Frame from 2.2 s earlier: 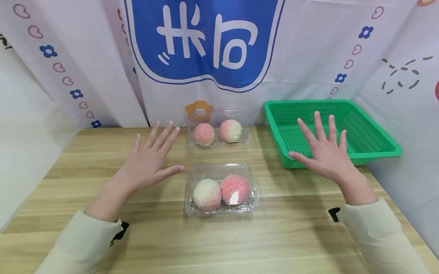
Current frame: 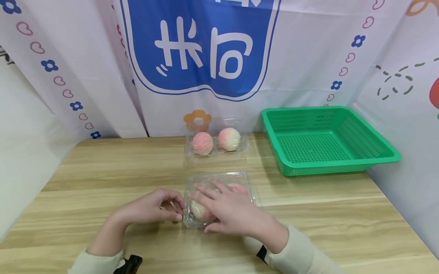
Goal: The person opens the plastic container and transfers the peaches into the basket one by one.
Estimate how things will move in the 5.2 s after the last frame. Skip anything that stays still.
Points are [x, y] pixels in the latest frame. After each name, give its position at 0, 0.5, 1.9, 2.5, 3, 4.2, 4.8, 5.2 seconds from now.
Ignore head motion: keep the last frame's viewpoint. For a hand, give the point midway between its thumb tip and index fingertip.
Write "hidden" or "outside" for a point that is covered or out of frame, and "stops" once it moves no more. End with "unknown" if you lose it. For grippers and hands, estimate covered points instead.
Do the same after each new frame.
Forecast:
left hand: [177, 213] [179, 216] [180, 217] [181, 217] [180, 216] [184, 209] [185, 206] [185, 202]
right hand: [190, 212] [192, 212] [192, 205] [193, 214] [226, 207] [231, 202] [234, 196] [235, 197]

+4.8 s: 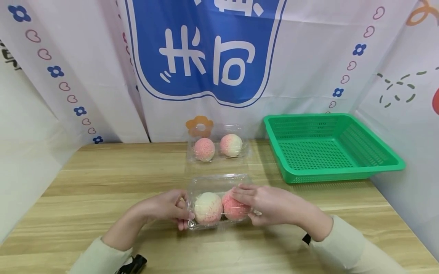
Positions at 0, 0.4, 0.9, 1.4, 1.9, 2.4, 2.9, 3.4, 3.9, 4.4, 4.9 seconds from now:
clear plastic clamshell container: [222, 202] [222, 201] [221, 199] [220, 195] [221, 188] [220, 186] stops
left hand: [187, 212] [187, 208] [185, 196] [187, 193] [187, 189] [187, 187] [186, 186] [186, 185] [186, 186] [186, 189] [186, 189]
right hand: [236, 203] [237, 203] [238, 194] [238, 174] [239, 151] [237, 138] [237, 133] [243, 137] [229, 171] [224, 188] [223, 195]

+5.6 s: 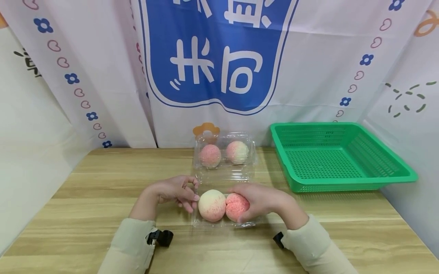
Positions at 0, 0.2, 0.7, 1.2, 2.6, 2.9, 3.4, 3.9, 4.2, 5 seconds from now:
pink peach: [239, 207] [239, 207] [238, 206] [240, 204] [252, 185] [259, 177] [276, 162] [293, 153] [302, 154] [305, 162]
right hand: [226, 207] [226, 208] [226, 209] [228, 206] [239, 185] [246, 178] [264, 162] [282, 152] [291, 152] [294, 160]

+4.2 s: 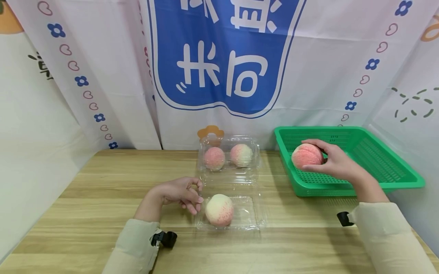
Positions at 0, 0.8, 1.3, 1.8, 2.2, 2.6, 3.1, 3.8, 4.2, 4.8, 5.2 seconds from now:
pink peach: [307, 158] [310, 165] [309, 170] stops
right hand: [296, 155] [299, 163] [297, 168] [296, 171] [296, 172] [296, 172] [297, 167] [295, 153] [284, 149] [254, 160] [241, 172]

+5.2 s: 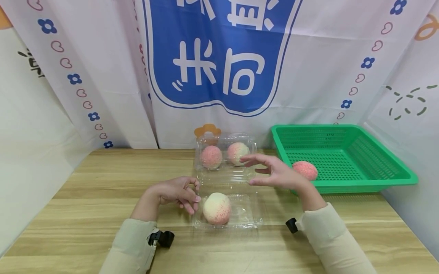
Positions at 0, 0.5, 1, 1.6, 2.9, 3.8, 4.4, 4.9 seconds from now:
clear plastic clamshell container: [226, 190] [226, 189] [226, 189] [226, 190] [227, 190] [229, 189] [225, 185] [214, 184]
pale yellow peach with pink blush: [217, 209] [217, 209] [217, 209] [217, 209] [216, 211] [227, 204] [237, 193] [242, 184]
left hand: [194, 196] [194, 196] [194, 196] [194, 196] [194, 196] [198, 190] [194, 185] [181, 181]
right hand: [238, 171] [225, 183] [216, 194] [211, 202] [206, 209] [218, 202] [228, 192] [234, 183]

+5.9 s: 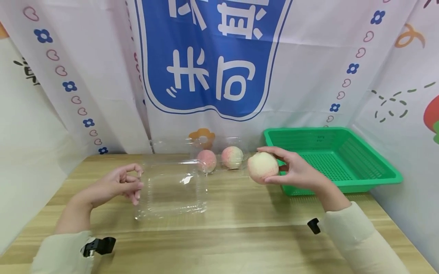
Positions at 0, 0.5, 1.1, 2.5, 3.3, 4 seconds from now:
clear plastic clamshell container: [171, 184] [155, 185] [146, 185] [133, 186] stops
pale yellow peach with pink blush: [263, 167] [289, 158] [307, 153] [319, 163] [319, 168] [319, 172]
left hand: [136, 182] [121, 182] [114, 181] [103, 181] [100, 184] [99, 185]
right hand: [255, 165] [281, 155] [299, 150] [311, 159] [309, 164] [309, 169]

